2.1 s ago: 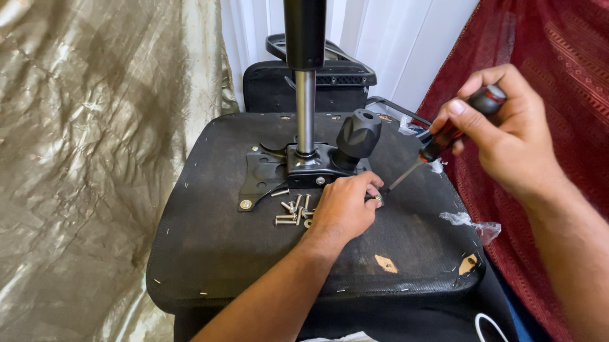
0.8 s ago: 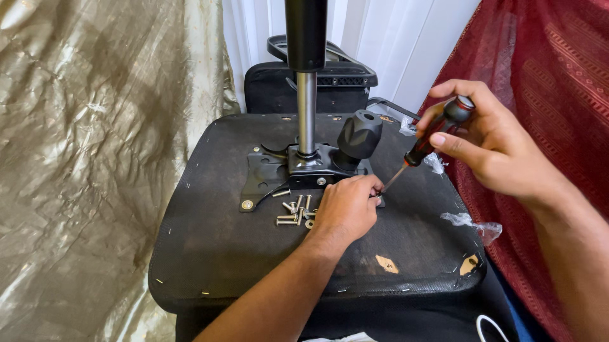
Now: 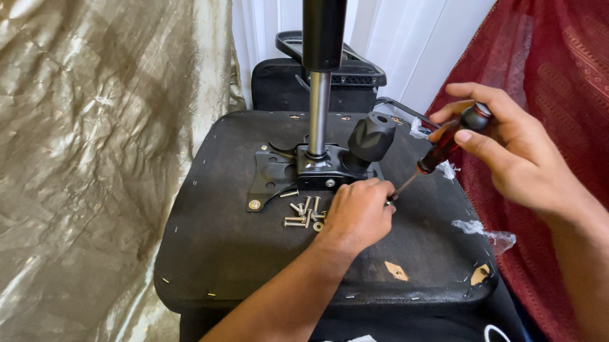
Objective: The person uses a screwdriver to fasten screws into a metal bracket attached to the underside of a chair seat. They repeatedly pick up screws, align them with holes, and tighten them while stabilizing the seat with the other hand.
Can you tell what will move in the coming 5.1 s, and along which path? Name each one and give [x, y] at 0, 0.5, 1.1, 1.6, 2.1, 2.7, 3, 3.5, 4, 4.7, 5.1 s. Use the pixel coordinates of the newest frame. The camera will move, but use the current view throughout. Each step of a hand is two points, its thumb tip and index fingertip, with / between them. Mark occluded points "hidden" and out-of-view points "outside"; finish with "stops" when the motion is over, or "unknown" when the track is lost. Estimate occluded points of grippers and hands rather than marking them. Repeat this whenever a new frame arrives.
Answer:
left hand: [393, 208]/[390, 197] [393, 209]/[392, 199] [400, 202]/[402, 191] [397, 203]/[406, 194] [403, 199]/[413, 191] [401, 197]/[412, 191] [399, 196]/[411, 188] [402, 194]/[411, 188] [401, 193]/[405, 184] [399, 193]/[406, 190] [400, 194]/[408, 191]
right hand: [460, 135]/[451, 92] [456, 134]/[450, 93] [459, 143]/[454, 99] [460, 144]/[462, 108] [465, 130]/[468, 109] [454, 134]/[456, 100] [461, 134]/[454, 94] [462, 133]/[455, 96] [466, 131]/[461, 96] [465, 124]/[466, 97] [470, 130]/[470, 92]

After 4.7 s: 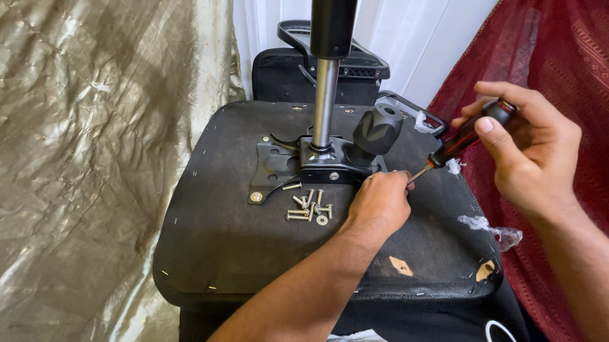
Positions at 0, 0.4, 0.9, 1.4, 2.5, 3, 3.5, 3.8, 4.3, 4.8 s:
right hand: [477, 119]/[479, 90] [483, 124]/[485, 84] [472, 127]/[475, 91] [470, 125]/[475, 91] [473, 121]/[473, 92] [481, 117]/[475, 89] [477, 118]/[474, 92] [481, 130]/[479, 85] [479, 133]/[479, 86] [474, 128]/[475, 87]

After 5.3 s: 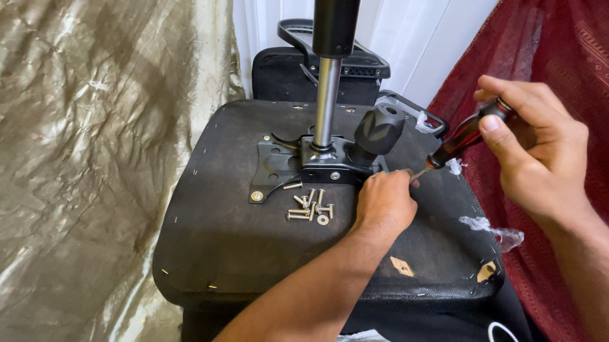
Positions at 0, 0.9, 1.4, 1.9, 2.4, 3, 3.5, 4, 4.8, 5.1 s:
right hand: [478, 122]/[484, 82] [470, 131]/[474, 96] [479, 137]/[481, 91] [478, 136]/[479, 88] [483, 134]/[482, 85] [478, 131]/[480, 84] [473, 125]/[478, 86] [469, 126]/[476, 94] [472, 136]/[472, 93] [458, 133]/[471, 107]

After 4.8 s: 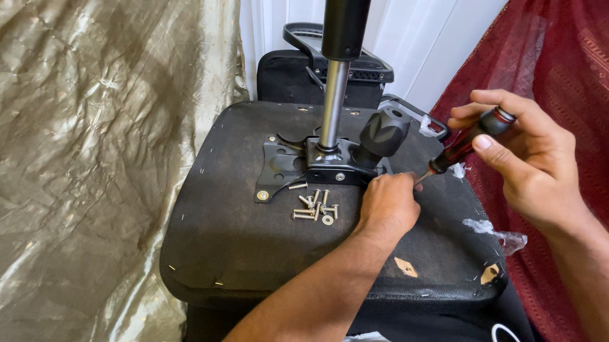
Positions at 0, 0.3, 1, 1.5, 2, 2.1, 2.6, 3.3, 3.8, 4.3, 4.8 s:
right hand: [477, 140]/[478, 98] [463, 138]/[476, 112] [471, 134]/[481, 103] [463, 138]/[472, 107] [474, 139]/[477, 96] [463, 138]/[474, 105] [473, 142]/[476, 96] [468, 142]/[479, 95] [477, 139]/[483, 90] [482, 137]/[485, 95] [485, 143]/[486, 96]

